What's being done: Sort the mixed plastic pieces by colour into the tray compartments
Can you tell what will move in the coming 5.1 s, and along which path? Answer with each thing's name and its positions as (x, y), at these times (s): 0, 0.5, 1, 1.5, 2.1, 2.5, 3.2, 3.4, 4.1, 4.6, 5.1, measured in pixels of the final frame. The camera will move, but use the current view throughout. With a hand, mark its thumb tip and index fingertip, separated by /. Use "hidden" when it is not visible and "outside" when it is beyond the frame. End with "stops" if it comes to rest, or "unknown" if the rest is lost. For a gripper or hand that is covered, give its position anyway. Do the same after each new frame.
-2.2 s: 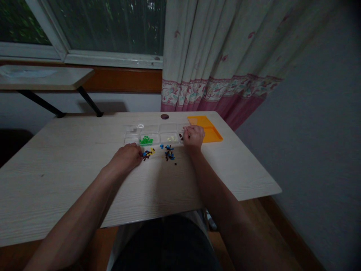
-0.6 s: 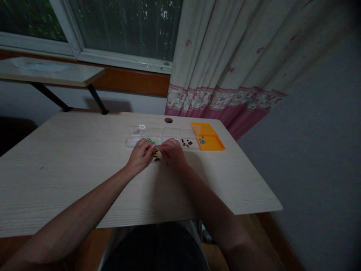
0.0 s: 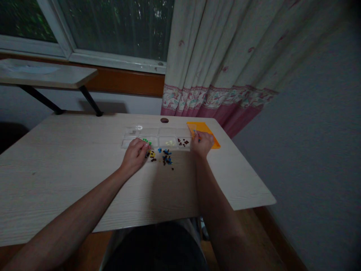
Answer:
left hand: (148, 145)/(151, 149) (143, 141)/(146, 145) (144, 154)/(148, 154) (143, 156)/(146, 155) (147, 156)/(147, 155) (146, 154)/(147, 155) (145, 158)/(147, 157) (146, 157)/(148, 156) (151, 157)/(149, 157) (151, 155)/(148, 157) (142, 145)/(141, 147)
right hand: (196, 133)/(195, 132) (203, 136)/(202, 135) (202, 135)/(200, 134) (202, 134)/(199, 134) (200, 134)/(198, 134) (200, 134)/(198, 133) (200, 134)/(198, 133) (200, 134)/(198, 134) (199, 134)/(197, 134) (199, 134)/(197, 133) (152, 159)/(151, 158)

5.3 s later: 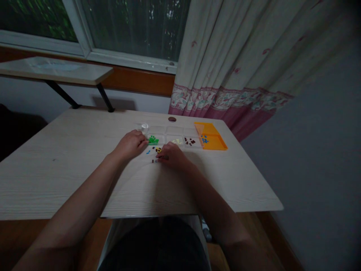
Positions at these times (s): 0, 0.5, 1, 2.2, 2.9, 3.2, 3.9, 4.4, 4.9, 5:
small blue plastic piece: (156, 160) (157, 159) (167, 146) (196, 131) hidden hidden hidden hidden hidden hidden
small blue plastic piece: (148, 152) (149, 152) hidden hidden (158, 148) (189, 209) (189, 209) (184, 184) (179, 165) (165, 150)
left hand: (148, 142)/(146, 145) (150, 153)/(147, 153) (151, 154)/(148, 154) (154, 148)/(151, 150) (158, 147)/(156, 149) (158, 147)/(155, 150) (179, 181)/(174, 179) (200, 220)/(193, 209) (177, 167)/(172, 171) (165, 148)/(163, 156)
right hand: (158, 161)/(157, 158) (159, 160)/(157, 159) (168, 146)/(167, 146) (198, 133)/(196, 132) (159, 149)/(157, 148) (164, 146)/(162, 145) (171, 141)/(169, 141) (183, 136)/(179, 135) (178, 137)/(176, 137) (172, 139)/(170, 140)

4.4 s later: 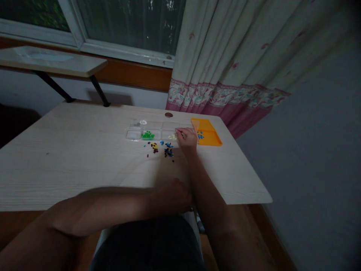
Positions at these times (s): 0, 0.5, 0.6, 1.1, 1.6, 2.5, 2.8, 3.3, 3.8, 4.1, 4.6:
small blue plastic piece: (176, 177) (173, 159) (159, 144) (152, 138) (152, 138) (201, 133) hidden hidden hidden hidden hidden
small blue plastic piece: (144, 146) (144, 146) (144, 146) (144, 146) (144, 146) (144, 146) (148, 144) (149, 143) (150, 143) (149, 141) (151, 140)
left hand: (192, 212)/(186, 202) (172, 162)/(167, 166) (160, 143)/(158, 151) (152, 136)/(150, 143) (154, 137)/(152, 143) (149, 149)/(143, 145) (149, 147)/(146, 146) (148, 147)/(145, 149) (151, 142)/(148, 150) (152, 140)/(150, 147) (152, 139)/(151, 146)
right hand: (178, 131)/(175, 130) (174, 132)/(172, 132) (167, 135)/(165, 135) (154, 142)/(152, 140) (154, 142)/(154, 142) (207, 134)/(206, 133) (206, 133)/(205, 134) (164, 135)/(162, 136) (151, 148)/(151, 145) (152, 146)/(151, 142) (152, 144)/(152, 142)

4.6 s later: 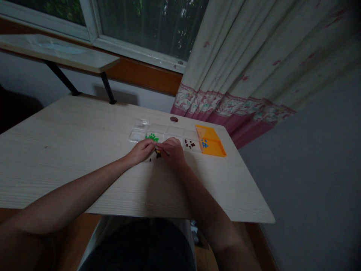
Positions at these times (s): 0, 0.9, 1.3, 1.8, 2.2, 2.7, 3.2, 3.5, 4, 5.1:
small blue plastic piece: (156, 145) (205, 143) hidden hidden hidden hidden hidden hidden hidden hidden
small blue plastic piece: hidden (166, 148) (166, 148) (166, 148) (165, 153) (161, 148) (157, 142) (157, 144) (204, 137) hidden
left hand: (156, 143)/(154, 150) (156, 141)/(153, 149) (159, 147)/(158, 152) (164, 161)/(171, 154) (164, 162)/(166, 158) (164, 158)/(164, 158) (157, 141)/(155, 146) (158, 142)/(155, 148) (160, 149)/(164, 146) (162, 154)/(165, 148)
right hand: (156, 148)/(155, 146) (211, 144)/(210, 143) (212, 140)/(210, 139) (208, 139)/(207, 136) (208, 138)/(207, 135) (208, 137)/(206, 135) (159, 147)/(158, 144) (158, 147)/(157, 146) (210, 137)/(207, 135) (193, 135)/(190, 135)

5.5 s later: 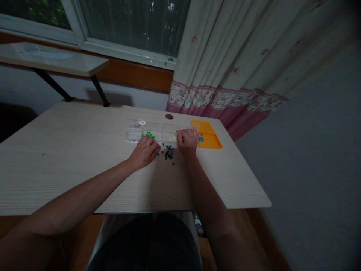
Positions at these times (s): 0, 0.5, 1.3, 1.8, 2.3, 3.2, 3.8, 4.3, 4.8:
small blue plastic piece: (158, 154) (157, 154) (155, 144) (154, 143) (191, 131) (202, 137) hidden hidden hidden
left hand: (158, 150)/(160, 149) (159, 156)/(158, 153) (154, 141)/(151, 145) (155, 141)/(153, 146) (150, 144)/(150, 143) (149, 147)/(150, 146) (151, 147)/(149, 147) (153, 140)/(152, 143) (155, 141)/(151, 139)
right hand: (179, 133)/(177, 133) (178, 133)/(176, 133) (155, 147)/(154, 143) (155, 146)/(154, 145) (193, 131)/(192, 130) (211, 137)/(210, 136) (210, 133)/(207, 136) (167, 137)/(166, 136) (154, 145)/(154, 144)

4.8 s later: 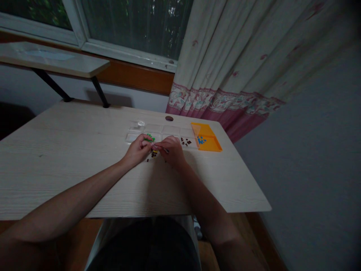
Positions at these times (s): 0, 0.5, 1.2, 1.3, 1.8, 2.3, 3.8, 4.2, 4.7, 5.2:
small blue plastic piece: (153, 145) (183, 132) (200, 139) hidden hidden hidden hidden hidden hidden hidden
small blue plastic piece: (162, 154) (162, 154) (162, 154) (162, 154) (162, 154) (159, 155) (154, 145) (155, 145) (194, 129) (205, 139)
left hand: (155, 144)/(151, 141) (154, 144)/(153, 142) (155, 147)/(157, 144) (156, 150)/(159, 148) (158, 159)/(162, 156) (159, 159)/(158, 159) (153, 143)/(153, 148) (154, 143)/(153, 149) (156, 147)/(158, 149) (156, 150)/(159, 150)
right hand: (154, 147)/(154, 146) (184, 133)/(182, 133) (206, 137)/(205, 138) (206, 137)/(204, 137) (204, 136)/(203, 136) (203, 135)/(201, 136) (153, 147)/(154, 146) (155, 145)/(156, 146) (197, 130)/(196, 130) (210, 138)/(210, 139)

